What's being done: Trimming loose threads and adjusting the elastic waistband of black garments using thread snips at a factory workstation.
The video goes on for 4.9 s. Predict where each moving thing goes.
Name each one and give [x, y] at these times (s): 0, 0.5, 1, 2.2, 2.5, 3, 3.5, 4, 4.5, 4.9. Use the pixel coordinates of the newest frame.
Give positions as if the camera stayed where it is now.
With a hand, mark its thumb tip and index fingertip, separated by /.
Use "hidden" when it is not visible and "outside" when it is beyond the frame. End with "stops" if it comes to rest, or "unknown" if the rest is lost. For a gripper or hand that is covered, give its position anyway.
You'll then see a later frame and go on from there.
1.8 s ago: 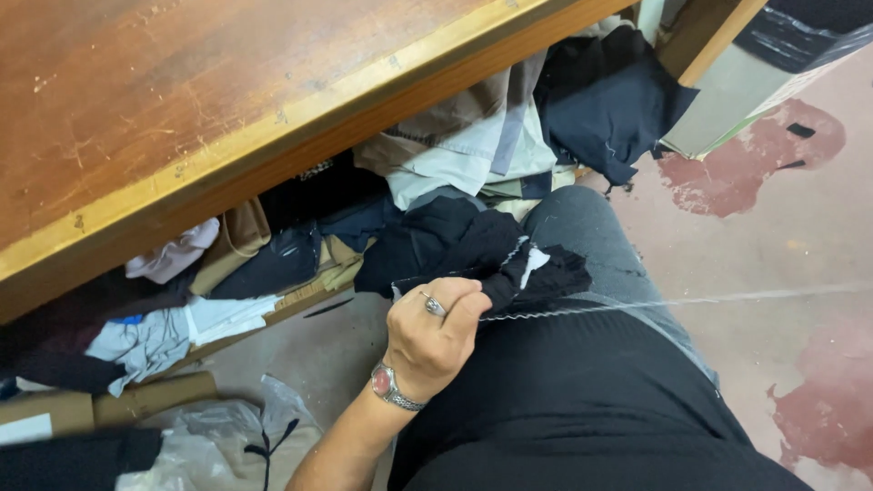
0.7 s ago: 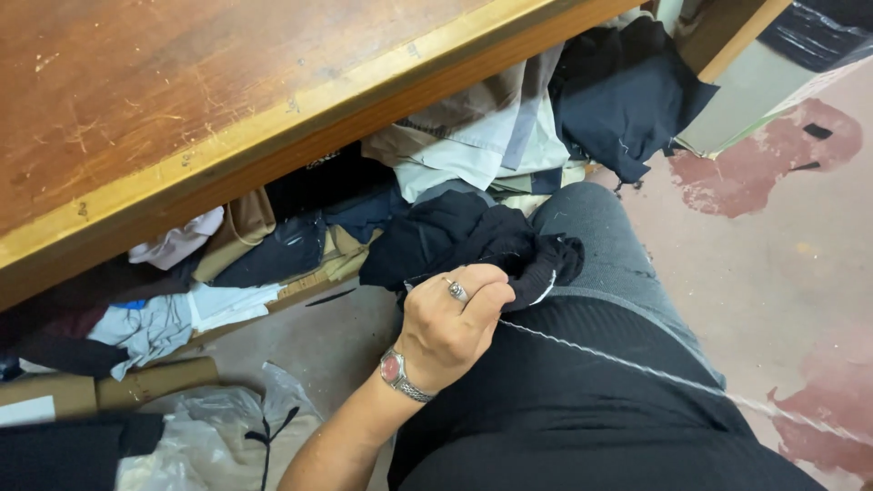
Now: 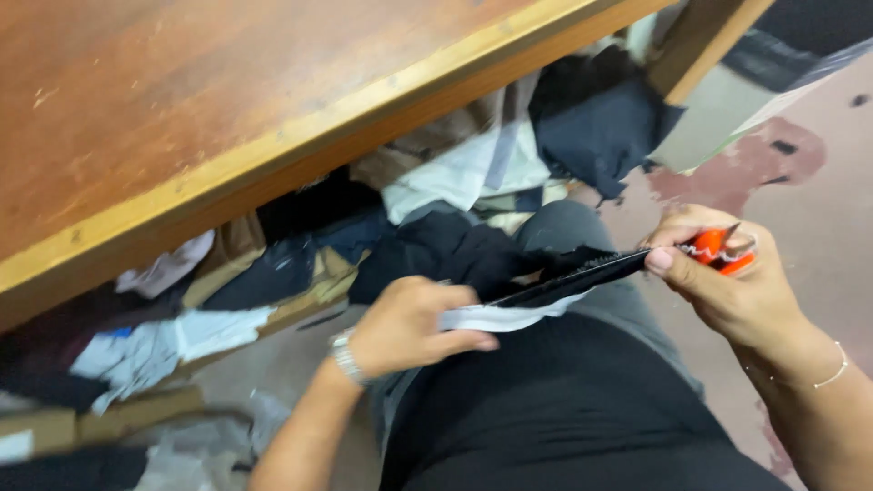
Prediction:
black garment with white elastic waistband: [491, 280] [444, 253] [465, 283] [438, 245] [436, 241] [425, 244] [427, 250] [420, 251] stops
orange thread snips: [719, 251] [798, 128] [842, 145] [686, 216] [762, 142] [604, 276] [619, 231] [584, 295] stops
tangle of loose white thread: [716, 256] [778, 128] [777, 104] [676, 217] [751, 151] [595, 277] [602, 226] [559, 328] [570, 336] [571, 340]
left hand: [491, 345]/[461, 331] [266, 224]/[294, 191] [448, 268]/[478, 259] [538, 277]/[542, 272] [526, 283]/[529, 281] [517, 267]/[522, 282] [535, 271]/[543, 265] [529, 264]/[537, 265] [532, 264]/[541, 266] [533, 267]/[542, 273]
right hand: [642, 257]/[649, 267] [704, 128]/[698, 145] [846, 96]/[822, 123] [607, 188]/[654, 221] [696, 112]/[727, 143] [561, 277]/[579, 286] [582, 257]/[593, 217] [578, 298]/[533, 297] [571, 297]/[561, 328] [575, 298]/[553, 321]

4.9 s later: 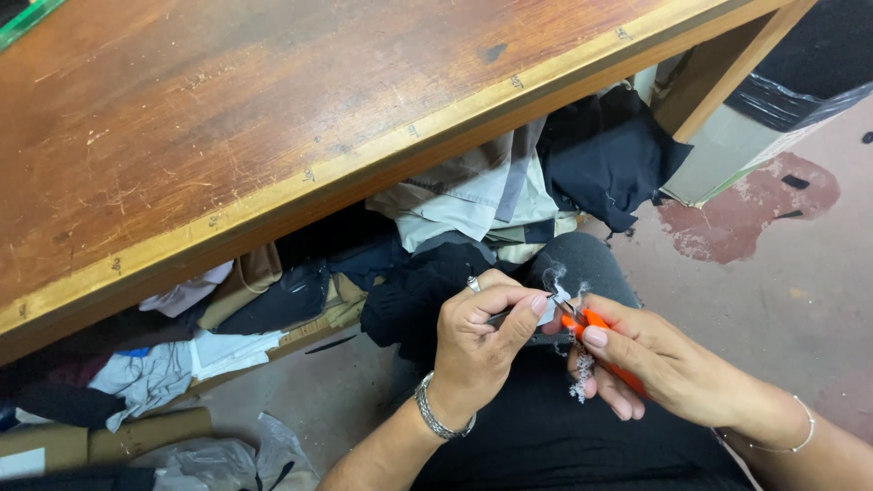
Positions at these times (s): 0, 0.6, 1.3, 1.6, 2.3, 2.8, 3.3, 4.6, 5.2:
orange thread snips: [592, 330] [591, 331] [594, 343] [583, 330] [618, 358] [614, 314] [644, 270] [594, 321] [594, 322]
tangle of loose white thread: [581, 371] [581, 373] [567, 349] [565, 346] [596, 364] [618, 297] [623, 261] [582, 362] [580, 361]
left hand: [543, 299]/[552, 305] [547, 301]/[552, 304] [565, 331]/[549, 316] [555, 332]/[557, 322] [543, 309]/[538, 302] [554, 315]/[556, 304] [555, 318]/[553, 308] [549, 308]/[554, 303] [548, 309]/[553, 310]
right hand: [585, 330]/[563, 351] [584, 329]/[558, 350] [585, 319]/[572, 364] [578, 331]/[568, 359] [596, 375]/[579, 375] [554, 330]/[566, 297] [619, 287]/[614, 267] [579, 327]/[578, 345] [582, 326]/[578, 345]

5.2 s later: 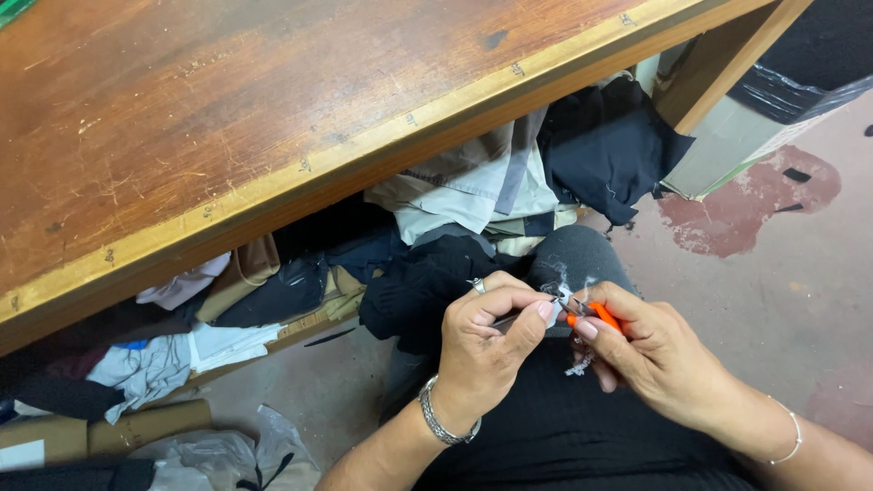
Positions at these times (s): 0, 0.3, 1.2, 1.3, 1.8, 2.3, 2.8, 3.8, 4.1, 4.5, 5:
black garment with white elastic waistband: [436, 276] [436, 276] [440, 276] [442, 277] [442, 276] [444, 275] [446, 276] [470, 291] [520, 303] [488, 299] [465, 310]
orange thread snips: [595, 318] [594, 323] [655, 304] [643, 323] [613, 320] [609, 273] [620, 298] [801, 222] [835, 207] [844, 242] [784, 299]
tangle of loose white thread: [580, 357] [577, 360] [604, 304] [646, 306] [613, 314] [613, 262] [607, 294] [798, 228] [793, 243] [786, 266] [773, 303]
left hand: [549, 305]/[554, 306] [552, 306]/[556, 310] [555, 313]/[556, 312] [563, 316]/[563, 311] [567, 316]/[572, 305] [552, 326]/[546, 331] [554, 322]/[552, 325] [534, 345]/[499, 347] [468, 388]/[424, 377] [429, 357]/[416, 347] [587, 325]/[582, 322]
right hand: [583, 322]/[578, 341] [579, 329]/[580, 342] [604, 349]/[613, 293] [578, 360]/[599, 312] [569, 299]/[609, 306] [575, 254]/[599, 257] [604, 292]/[607, 296] [727, 199]/[761, 235] outside [758, 234]/[780, 262] [665, 286]/[730, 314]

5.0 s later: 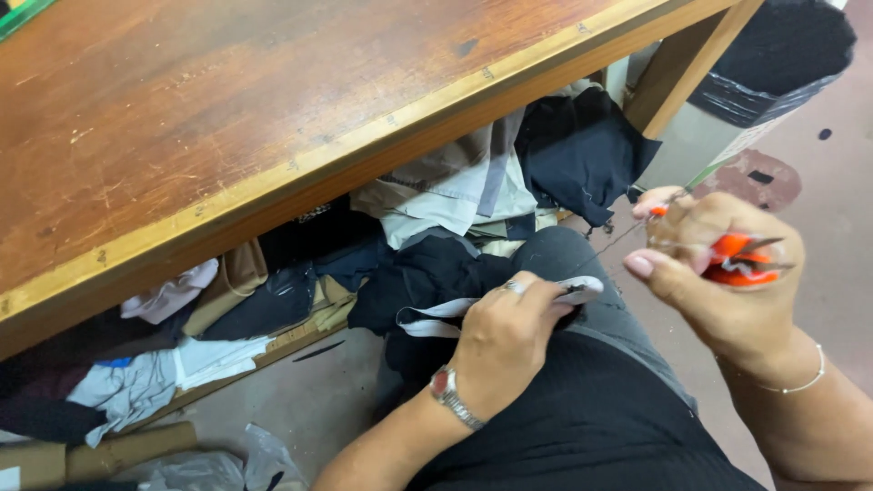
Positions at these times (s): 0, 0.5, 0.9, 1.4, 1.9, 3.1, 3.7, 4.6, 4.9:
orange thread snips: [731, 258] [725, 198] [614, 295] [620, 266] [690, 222] [715, 282] [714, 229] [738, 224] [747, 220]
tangle of loose white thread: [723, 262] [706, 201] [591, 299] [601, 265] [662, 221] [666, 274] [673, 226] [736, 190] [738, 178]
left hand: [565, 302]/[560, 299] [510, 330]/[483, 352] [509, 323]/[499, 315] [525, 332]/[512, 341] [510, 351]/[488, 366] [611, 316]/[587, 324] [554, 337]/[527, 347] [482, 342]/[456, 360] [474, 348]/[446, 365]
right hand: [630, 255]/[687, 275] [654, 186]/[696, 205] [573, 320]/[566, 299] [559, 275]/[611, 283] [625, 225]/[679, 241] [620, 283]/[681, 302] [632, 235]/[695, 252] [734, 171]/[781, 188] [751, 169]/[777, 183]

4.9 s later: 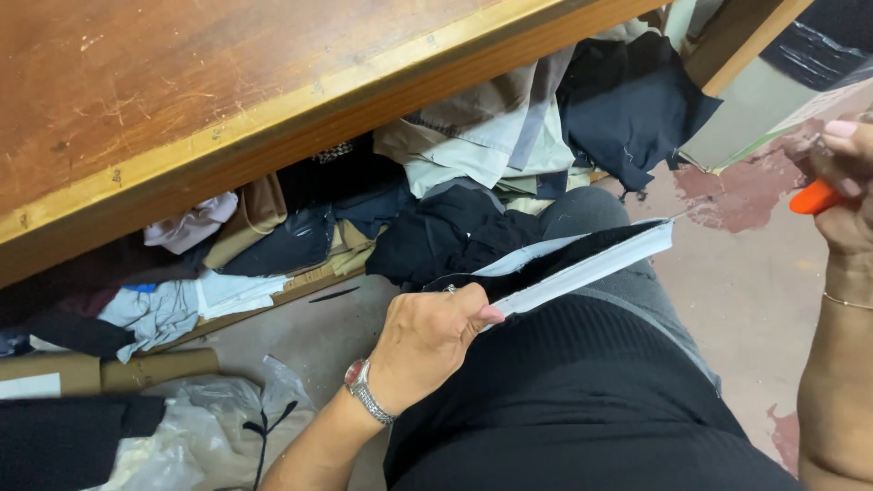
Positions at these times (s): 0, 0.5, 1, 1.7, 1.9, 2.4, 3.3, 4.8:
black garment with white elastic waistband: [477, 262] [497, 264] [483, 249] [476, 250] [480, 256] [474, 250] [469, 235] [481, 251]
orange thread snips: [816, 196] outside [762, 267] [677, 247] [822, 156] [653, 279] [702, 285] [721, 241]
tangle of loose white thread: [816, 147] [828, 218] [714, 240] [654, 240] [742, 173] [610, 273] [648, 282] [479, 216]
left hand: [500, 311]/[469, 326] [682, 328]/[652, 292] [615, 297]/[603, 288] [607, 293]/[571, 306] [600, 328]/[552, 350] [599, 317]/[569, 313] [591, 306]/[584, 247] [437, 209]/[440, 209]
right hand: [833, 137]/[863, 156] [775, 250]/[867, 255] [692, 277]/[670, 217] [604, 270]/[654, 263] [735, 154]/[775, 182] [610, 291]/[603, 289] [692, 296]/[615, 279] [710, 223]/[642, 190]

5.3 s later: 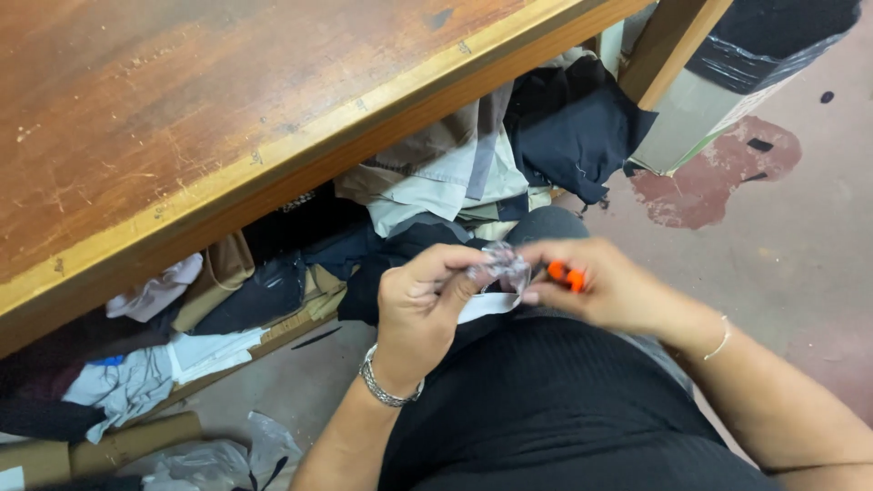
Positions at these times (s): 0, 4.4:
right hand: [525, 300]/[512, 268] [743, 87]/[754, 76]

